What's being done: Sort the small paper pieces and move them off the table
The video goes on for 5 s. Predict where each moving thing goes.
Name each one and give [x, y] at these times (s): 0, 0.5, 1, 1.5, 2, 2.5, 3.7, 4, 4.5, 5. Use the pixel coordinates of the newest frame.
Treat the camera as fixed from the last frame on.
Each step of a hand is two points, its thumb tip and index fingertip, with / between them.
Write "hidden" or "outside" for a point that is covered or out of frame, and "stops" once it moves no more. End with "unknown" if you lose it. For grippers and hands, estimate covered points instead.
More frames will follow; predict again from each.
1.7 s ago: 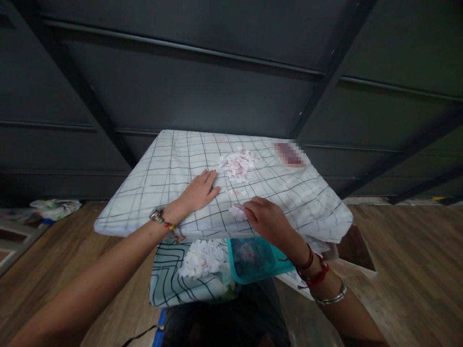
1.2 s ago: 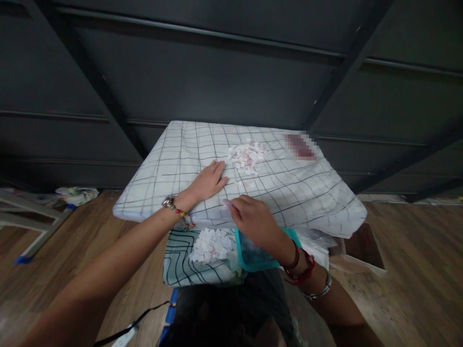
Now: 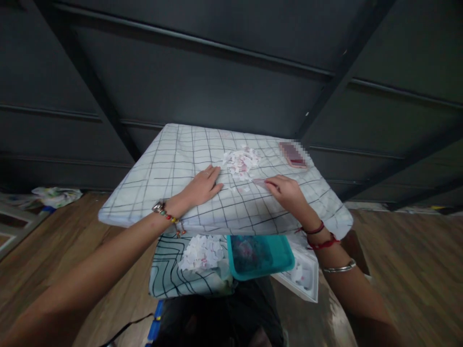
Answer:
small translucent pink stick tool: [260, 181] [256, 188] [261, 187] [256, 191] [255, 195] [257, 193] [247, 199] [236, 194] [232, 187] [226, 207]
small white paper piece: [247, 189] [253, 192] [256, 191] [253, 192] [253, 197] [254, 196] [245, 200] [236, 197] [229, 193] [226, 212]
left hand: [223, 185]/[221, 169] [229, 198]/[224, 170] stops
right hand: [268, 184]/[264, 186] [264, 189]/[263, 193] [268, 189]/[268, 194] [264, 191]/[265, 196] [262, 197]/[263, 202] [264, 196]/[265, 201] [252, 206]/[251, 210] [243, 196]/[244, 202] [235, 188]/[239, 194] [233, 210]/[234, 214]

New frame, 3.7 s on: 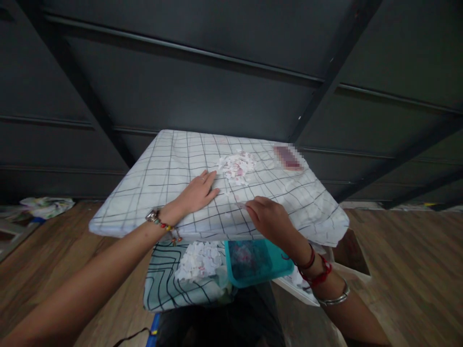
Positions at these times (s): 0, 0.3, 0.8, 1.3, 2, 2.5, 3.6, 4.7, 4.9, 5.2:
small translucent pink stick tool: [242, 204] [232, 199] [227, 192] [222, 213] [217, 164] [210, 174] [240, 189] [255, 219] [262, 228] [263, 190]
small white paper piece: [241, 205] [232, 202] [225, 198] [222, 218] hidden hidden hidden hidden hidden hidden
left hand: [219, 191]/[216, 173] [206, 183]/[204, 169] [206, 183]/[203, 171] [204, 183]/[200, 171] [211, 191]/[199, 175] [186, 187]/[182, 175] [224, 201]/[217, 181] [225, 209]/[220, 183] [226, 209]/[219, 184] [232, 200]/[224, 178]
right hand: [247, 211]/[247, 215] [239, 201]/[240, 207] [230, 194]/[234, 199] [228, 216]/[229, 220] [221, 164]/[224, 168] [214, 173]/[217, 178] [249, 190]/[247, 193] [265, 218]/[261, 222] [270, 228]/[267, 233] [271, 191]/[267, 194]

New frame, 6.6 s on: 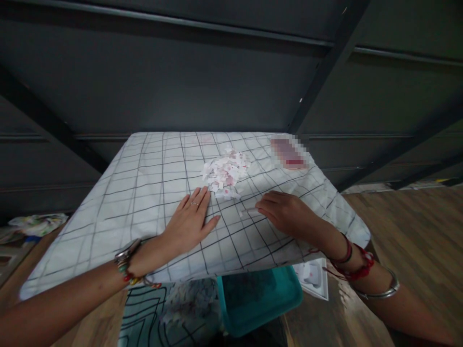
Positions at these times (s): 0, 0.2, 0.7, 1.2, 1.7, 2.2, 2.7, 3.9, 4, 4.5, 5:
small translucent pink stick tool: [250, 209] [251, 211] [252, 208] [245, 229] [247, 237] [251, 229] [251, 219] [250, 205] [250, 204] [213, 233] [202, 299]
small white paper piece: [244, 213] [245, 215] [244, 213] [242, 230] [242, 244] hidden hidden hidden hidden hidden hidden
left hand: [218, 218]/[210, 193] [218, 217]/[210, 193] [217, 217]/[211, 193] [217, 217]/[211, 194] [217, 217]/[212, 195] [217, 218]/[212, 195] [217, 218]/[213, 195] [224, 230]/[238, 222] [225, 231]/[237, 223] [192, 220]/[199, 214] [166, 219]/[177, 212]
right hand: [261, 211]/[261, 215] [261, 212]/[262, 217] [261, 213]/[261, 218] [260, 230]/[259, 236] [260, 242]/[259, 246] [262, 236]/[261, 239] [259, 224]/[261, 227] [260, 206]/[260, 208] [260, 206]/[259, 208] [224, 236]/[229, 236] [216, 308]/[220, 303]

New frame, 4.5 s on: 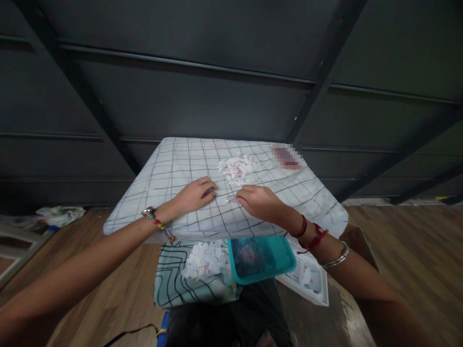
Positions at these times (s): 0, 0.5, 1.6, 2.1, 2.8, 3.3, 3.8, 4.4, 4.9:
small translucent pink stick tool: [231, 198] [224, 237] [251, 195] [253, 185] [256, 186] [272, 197] [245, 201] [225, 207] [215, 223]
small white paper piece: hidden hidden hidden hidden [250, 191] [268, 200] [242, 203] [222, 211] hidden
left hand: [215, 193]/[219, 191] [196, 193]/[202, 190] [233, 199]/[232, 179] [231, 201]/[227, 180] [237, 197]/[235, 173] [236, 194]/[234, 172] [209, 192]/[205, 175] [204, 192]/[200, 177] [202, 192]/[200, 178]
right hand: [239, 199]/[241, 202] [234, 239]/[235, 242] [258, 191]/[256, 195] [260, 180]/[260, 186] [263, 186]/[261, 190] [282, 198]/[279, 203] [254, 206]/[254, 211] [235, 209]/[236, 214] [224, 223]/[226, 228]

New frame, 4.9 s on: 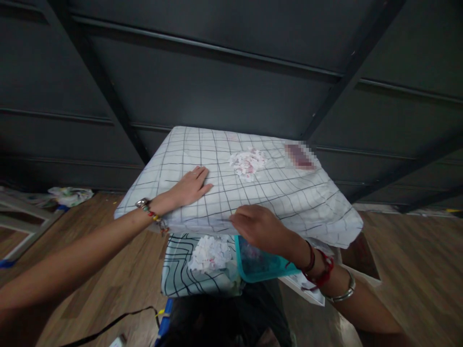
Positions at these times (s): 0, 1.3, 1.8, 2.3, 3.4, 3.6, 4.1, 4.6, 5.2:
small translucent pink stick tool: [227, 219] [261, 177] [264, 185] [268, 191] [266, 196] [259, 189] [245, 200] [231, 221] [259, 187]
small white paper piece: hidden [254, 180] [258, 185] [262, 189] [261, 198] [256, 194] [240, 204] [227, 228] hidden
left hand: [213, 186]/[210, 171] [244, 184]/[250, 162] [244, 183]/[250, 162] [243, 183]/[250, 163] [240, 204]/[245, 182] [240, 202]/[245, 181] [221, 192]/[221, 174] [218, 190]/[219, 176] [229, 189]/[229, 175]
right hand: [237, 220]/[238, 225] [268, 174]/[267, 181] [272, 182]/[272, 187] [275, 188]/[273, 194] [275, 195]/[272, 198] [269, 191]/[266, 194] [255, 199]/[257, 203] [241, 220]/[243, 224] [268, 189]/[267, 192]

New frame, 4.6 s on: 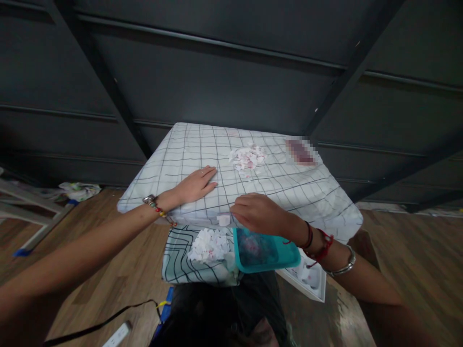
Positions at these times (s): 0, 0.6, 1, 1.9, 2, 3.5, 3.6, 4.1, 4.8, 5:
small translucent pink stick tool: [228, 213] [257, 182] [263, 180] [259, 180] [258, 182] [226, 210] [223, 216] [260, 185] [255, 181] [254, 170]
left hand: [217, 185]/[218, 171] [227, 184]/[228, 170] [242, 185]/[244, 169] [243, 186]/[245, 168] [243, 186]/[245, 168] [219, 177]/[220, 165] [219, 177]/[221, 165] [224, 180]/[228, 167] [236, 174]/[239, 163] [236, 174]/[238, 162]
right hand: [237, 213]/[239, 217] [266, 184]/[265, 187] [271, 181]/[269, 185] [267, 179]/[265, 183] [265, 181]/[265, 185] [234, 214]/[236, 219] [232, 219]/[235, 224] [267, 188]/[267, 192] [260, 180]/[259, 184] [260, 172]/[259, 174]

